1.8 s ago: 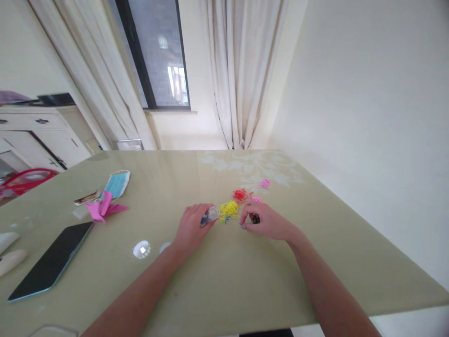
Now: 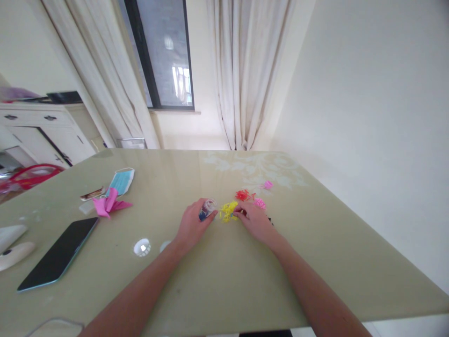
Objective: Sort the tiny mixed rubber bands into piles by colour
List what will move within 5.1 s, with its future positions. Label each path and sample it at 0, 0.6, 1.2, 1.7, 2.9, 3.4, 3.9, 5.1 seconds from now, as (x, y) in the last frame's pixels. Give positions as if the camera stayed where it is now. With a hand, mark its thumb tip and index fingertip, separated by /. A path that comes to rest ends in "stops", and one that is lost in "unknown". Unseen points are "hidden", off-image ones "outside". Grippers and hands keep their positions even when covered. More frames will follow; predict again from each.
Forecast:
small clear jar: (206, 210) (217, 220) (203, 203) (213, 213) (252, 199) (249, 202) (246, 217) (240, 212)
pinch of blue rubber bands: (232, 214) (223, 217) hidden hidden hidden hidden hidden hidden
left hand: (216, 209)/(212, 205) (215, 222)/(221, 213) (212, 203)/(209, 194) (214, 214)/(217, 205) (221, 220)/(219, 205) (226, 211)/(227, 211) (221, 208)/(222, 207) (223, 207)/(232, 209)
right hand: (235, 213)/(234, 214) (224, 216)/(221, 218) (216, 221)/(213, 220) (225, 211)/(219, 211) (255, 189)/(254, 185) (248, 194)/(247, 193) (239, 203)/(237, 203) (228, 216)/(230, 206)

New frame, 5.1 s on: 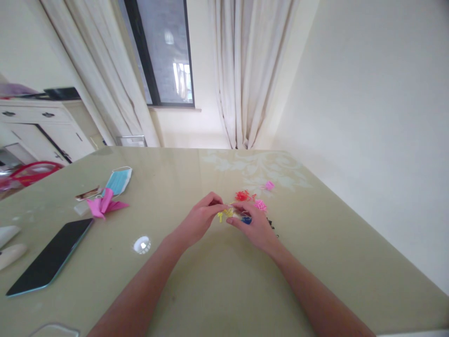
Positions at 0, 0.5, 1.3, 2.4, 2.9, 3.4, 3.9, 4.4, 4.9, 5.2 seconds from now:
small clear jar: (240, 214) (240, 214) (244, 208) (239, 214) (239, 216) (238, 217) (238, 215) (245, 205) (249, 204) (248, 207)
bunch of yellow rubber bands: (224, 214) (226, 213) (231, 211) (227, 211) (229, 213) (230, 214) (228, 209) (232, 210) (235, 209) (232, 212)
left hand: (222, 209)/(232, 211) (222, 208)/(230, 207) (219, 208)/(219, 200) (223, 205)/(227, 206) (222, 211)/(230, 208) (220, 211)/(235, 202) (225, 210)/(231, 198) (229, 216)/(228, 205) (228, 214)/(232, 214) (224, 206)/(226, 207)
right hand: (227, 218)/(229, 207) (228, 219)/(229, 207) (239, 206)/(239, 198) (228, 218)/(232, 206) (227, 220)/(230, 207) (226, 218)/(229, 206) (228, 216)/(231, 205) (239, 202)/(241, 195) (245, 198)/(247, 192) (243, 200)/(243, 193)

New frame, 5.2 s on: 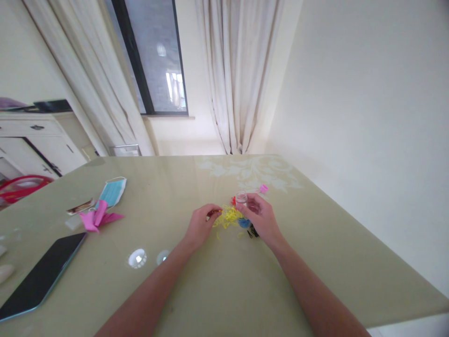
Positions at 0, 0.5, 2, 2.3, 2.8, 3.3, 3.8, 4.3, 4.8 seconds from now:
small clear jar: (243, 212) (237, 220) (235, 220) (234, 219) (236, 219) (243, 211) (238, 217) (235, 221) (235, 221)
bunch of yellow rubber bands: (228, 217) (220, 221) (219, 222) (219, 221) (219, 222) (232, 215) (221, 212) (230, 219) (231, 221)
left hand: (220, 211)/(223, 212) (219, 209)/(222, 209) (218, 212)/(226, 210) (216, 213)/(224, 210) (213, 212)/(224, 207) (222, 221)/(224, 219) (211, 204)/(214, 204) (221, 216)/(223, 215) (218, 219)/(228, 217)
right hand: (237, 204)/(238, 198) (224, 224)/(226, 210) (224, 223)/(226, 210) (224, 224)/(226, 210) (225, 223)/(227, 210) (238, 205)/(239, 199) (228, 218)/(231, 207) (222, 228)/(224, 212) (222, 225)/(223, 211)

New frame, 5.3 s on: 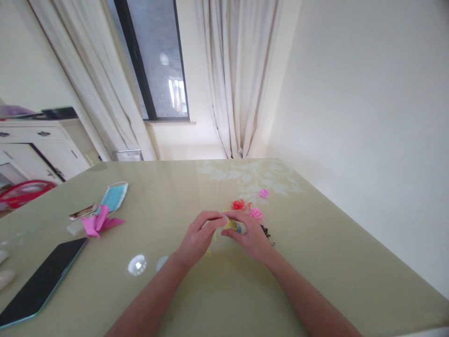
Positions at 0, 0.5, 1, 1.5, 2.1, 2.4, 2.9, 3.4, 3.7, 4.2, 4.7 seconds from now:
small clear jar: (234, 226) (236, 219) (253, 209) (245, 214) (239, 220) (241, 219) (241, 218) (241, 217) (241, 218) (242, 214) (253, 209)
bunch of yellow rubber bands: (230, 225) (232, 224) (230, 219) (227, 215) (230, 217) (236, 216) (237, 217) (236, 216) (236, 217) (232, 217) (249, 213)
left hand: (217, 224)/(227, 222) (218, 215)/(220, 210) (232, 223)/(230, 218) (221, 211)/(221, 215) (224, 219)/(228, 219) (224, 219)/(232, 216) (223, 222)/(233, 217) (224, 218)/(231, 215) (225, 217)/(229, 213) (220, 213)/(225, 209) (233, 223)/(234, 222)
right hand: (221, 231)/(221, 217) (233, 217)/(233, 206) (248, 200)/(251, 195) (235, 217)/(237, 205) (232, 225)/(229, 212) (231, 223)/(230, 210) (230, 223)/(230, 209) (229, 222)/(231, 208) (229, 221)/(230, 208) (234, 215)/(236, 204) (247, 202)/(251, 194)

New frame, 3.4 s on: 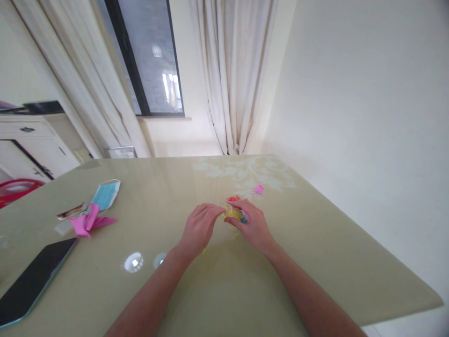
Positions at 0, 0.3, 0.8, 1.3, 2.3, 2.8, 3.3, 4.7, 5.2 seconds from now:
small clear jar: (236, 213) (236, 214) (237, 210) (248, 205) (234, 215) (235, 216) (236, 214) (242, 206) (238, 208)
bunch of yellow rubber bands: (232, 213) (231, 213) (227, 213) (244, 209) (235, 216) (236, 216) (236, 214) (244, 208) (242, 211)
left hand: (219, 215)/(226, 212) (220, 213)/(224, 209) (215, 209)/(221, 205) (228, 220)/(230, 218) (221, 214)/(223, 213) (221, 222)/(229, 216) (218, 218)/(228, 215) (207, 236)/(213, 216) (211, 222)/(214, 227)
right hand: (225, 218)/(227, 205) (224, 218)/(225, 204) (230, 211)/(232, 200) (242, 198)/(246, 191) (225, 220)/(224, 207) (226, 219)/(225, 206) (225, 219)/(225, 205) (235, 206)/(237, 197) (232, 209)/(233, 199)

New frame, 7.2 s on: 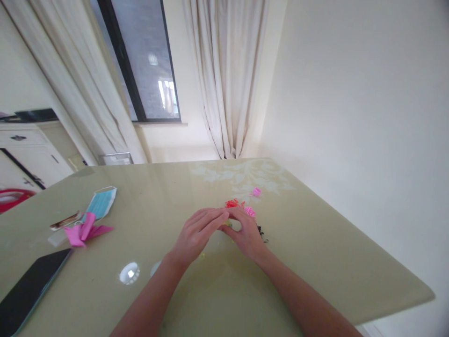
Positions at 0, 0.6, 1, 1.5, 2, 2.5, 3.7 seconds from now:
small clear jar: (230, 223) (240, 208) (243, 209) (242, 210) (240, 211) (231, 220) (240, 207)
bunch of yellow rubber bands: hidden (239, 210) (241, 211) (241, 211) (239, 215) (232, 221) (242, 208)
left hand: (215, 225)/(229, 216) (201, 253)/(204, 233) (206, 249)/(208, 249) (229, 238)/(234, 234) (232, 235)/(234, 241) (216, 215)/(220, 214) (217, 221)/(218, 216)
right hand: (217, 225)/(218, 214) (242, 200)/(244, 195) (243, 200)/(245, 194) (242, 199)/(243, 196) (236, 204)/(238, 197) (222, 223)/(221, 210) (233, 208)/(236, 198)

